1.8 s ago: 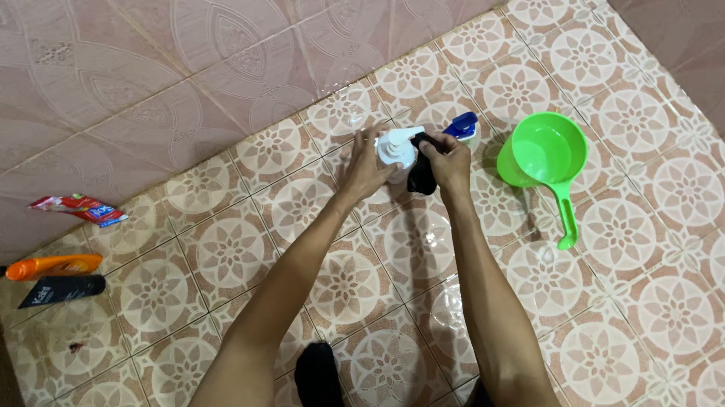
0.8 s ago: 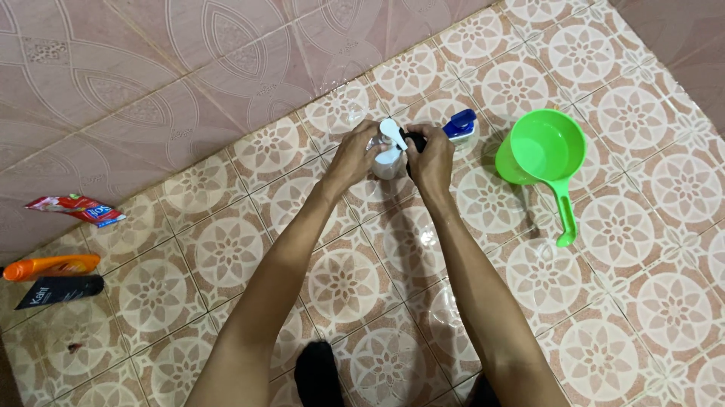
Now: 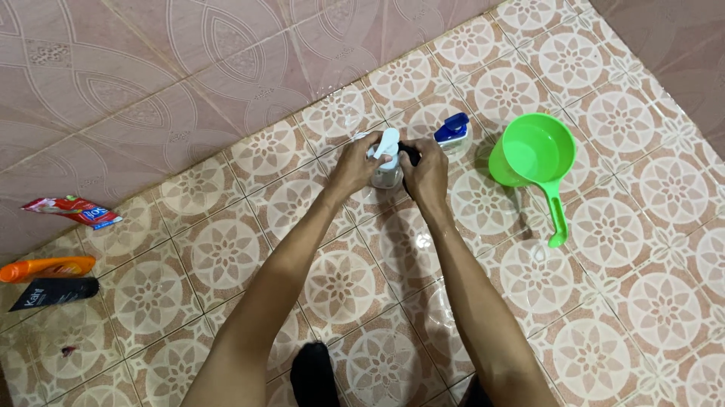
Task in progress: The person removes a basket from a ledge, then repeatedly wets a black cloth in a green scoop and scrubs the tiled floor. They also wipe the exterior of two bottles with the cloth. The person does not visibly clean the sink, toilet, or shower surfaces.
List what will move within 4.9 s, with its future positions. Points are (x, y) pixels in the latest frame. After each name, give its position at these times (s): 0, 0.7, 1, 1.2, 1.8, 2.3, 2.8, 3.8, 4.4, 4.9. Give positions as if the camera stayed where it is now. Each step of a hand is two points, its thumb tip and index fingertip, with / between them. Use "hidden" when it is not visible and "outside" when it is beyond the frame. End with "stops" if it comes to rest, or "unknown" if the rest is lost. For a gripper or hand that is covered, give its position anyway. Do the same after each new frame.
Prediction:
black cloth: (410, 156) (408, 155) (408, 155) (407, 162) (411, 157) (409, 168) (407, 176) (404, 178) (405, 180) (406, 175)

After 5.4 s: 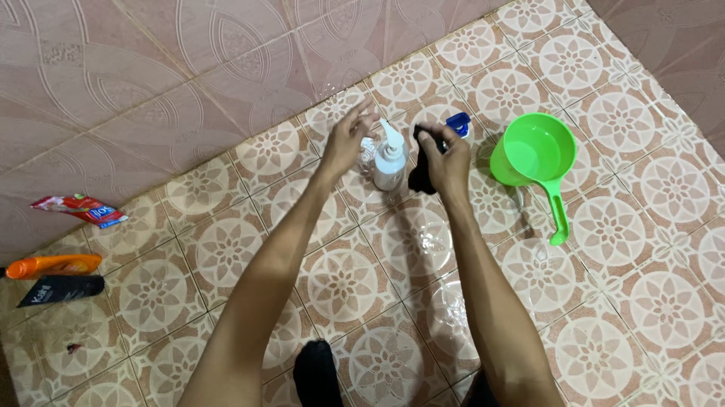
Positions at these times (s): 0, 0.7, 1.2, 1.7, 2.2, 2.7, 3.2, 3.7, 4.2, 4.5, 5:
white pump bottle: (390, 162) (389, 157) (392, 133) (389, 138) (380, 137) (377, 136) (377, 136) (377, 137) (377, 139) (376, 133) (387, 136)
left hand: (370, 125)/(371, 107) (389, 144)/(392, 133) (399, 148)/(404, 139) (400, 154)/(408, 145) (401, 157)/(408, 149) (404, 160)/(409, 152) (404, 159)/(408, 152) (402, 159)/(405, 151) (401, 160)/(406, 152) (397, 155)/(402, 145) (397, 150)/(399, 143)
right hand: (420, 135)/(420, 124) (411, 142)/(412, 132) (413, 146)/(417, 136) (417, 153)/(418, 145) (419, 156)/(419, 148) (417, 153)/(419, 144) (414, 151)/(417, 142) (414, 154)/(418, 146) (416, 155)/(419, 147) (416, 156)/(418, 150) (415, 147)/(419, 137)

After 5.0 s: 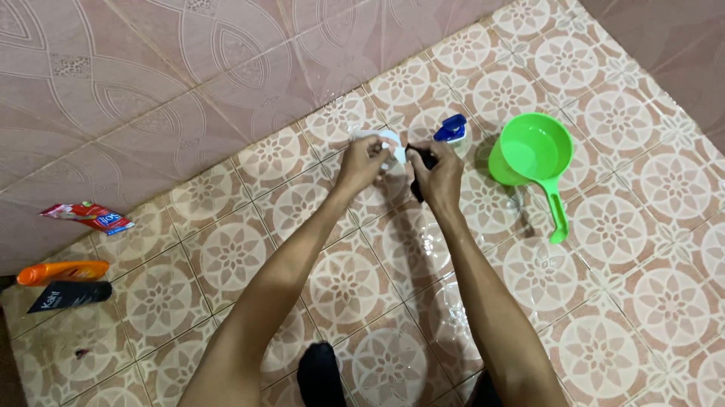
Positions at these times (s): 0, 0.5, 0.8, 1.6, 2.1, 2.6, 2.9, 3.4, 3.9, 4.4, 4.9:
white pump bottle: (383, 142) (378, 179) (372, 174) (372, 165) (368, 162) (366, 167) (362, 171) (368, 169) (363, 172) (369, 167) (375, 158)
black cloth: (421, 168) (400, 176) (391, 173) (386, 174) (388, 163) (385, 171) (376, 189) (381, 194) (379, 188) (384, 174) (392, 163)
left hand: (393, 156)/(395, 150) (372, 149)/(378, 148) (378, 191)/(371, 163) (375, 179)/(363, 153) (373, 177)/(359, 152) (379, 173)/(357, 155) (373, 173)/(348, 157) (377, 174)/(357, 141) (378, 175)/(350, 159) (371, 173)/(356, 155) (375, 167)/(364, 152)
right hand: (411, 153)/(414, 143) (403, 166)/(398, 145) (396, 162)/(397, 149) (392, 179)/(394, 162) (390, 173)/(389, 142) (389, 180)/(382, 155) (380, 191)/(376, 165) (386, 192)/(382, 165) (384, 193)/(379, 168) (390, 183)/(388, 156) (398, 177)/(397, 149)

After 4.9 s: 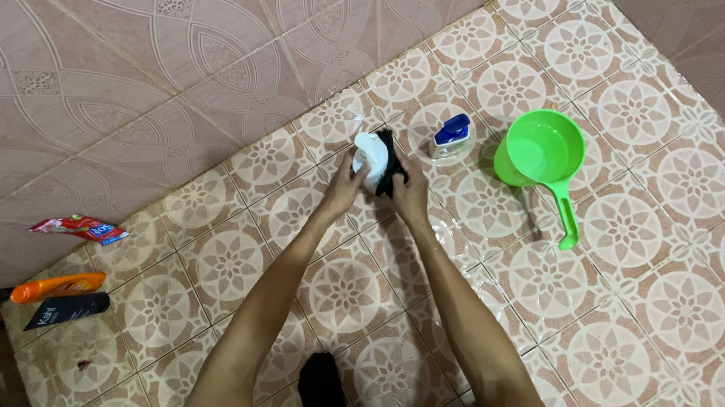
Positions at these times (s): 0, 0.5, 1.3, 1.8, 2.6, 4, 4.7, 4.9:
white pump bottle: (370, 159) (372, 164) (380, 173) (377, 175) (374, 173) (372, 183) (422, 131) (431, 129)
black cloth: (389, 164) (393, 163) (400, 195) (391, 198) (404, 202) stops
green plastic scoop: (542, 151) (542, 151) (542, 151) (542, 151) (542, 151) (372, 18) (515, 26) (516, 37)
left hand: (370, 170)/(359, 152) (374, 174)/(360, 148) (370, 171)/(365, 154) (359, 157)/(363, 152) (444, 196)/(436, 199) (376, 154)/(378, 154) (432, 108)/(427, 92) (434, 105)/(434, 92)
right hand: (396, 178)/(393, 149) (401, 169)/(390, 139) (407, 186)/(397, 166) (395, 191)/(391, 171) (555, 171)/(585, 184) (384, 66)/(384, 89) (511, 75)/(518, 83) (519, 86)/(528, 91)

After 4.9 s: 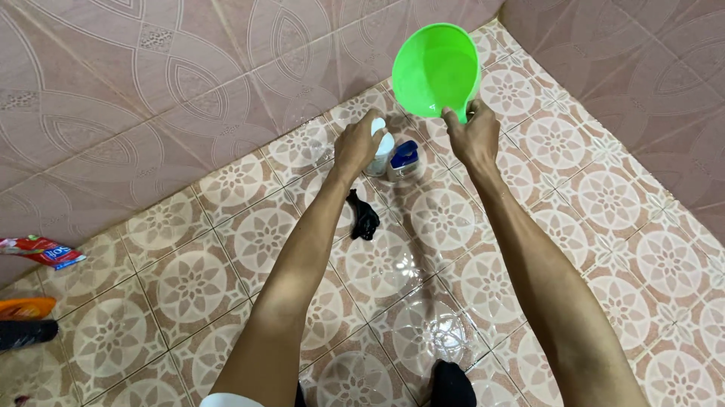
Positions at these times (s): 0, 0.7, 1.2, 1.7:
green plastic scoop: (436, 72) (461, 114) (472, 173) (457, 187)
left hand: (382, 129)/(382, 118) (344, 154)/(351, 159) (303, 192)/(295, 198) (193, 240)/(195, 245)
right hand: (447, 112)/(455, 117) (479, 139)/(471, 153) (493, 191)/(491, 207) (313, 169)/(315, 165)

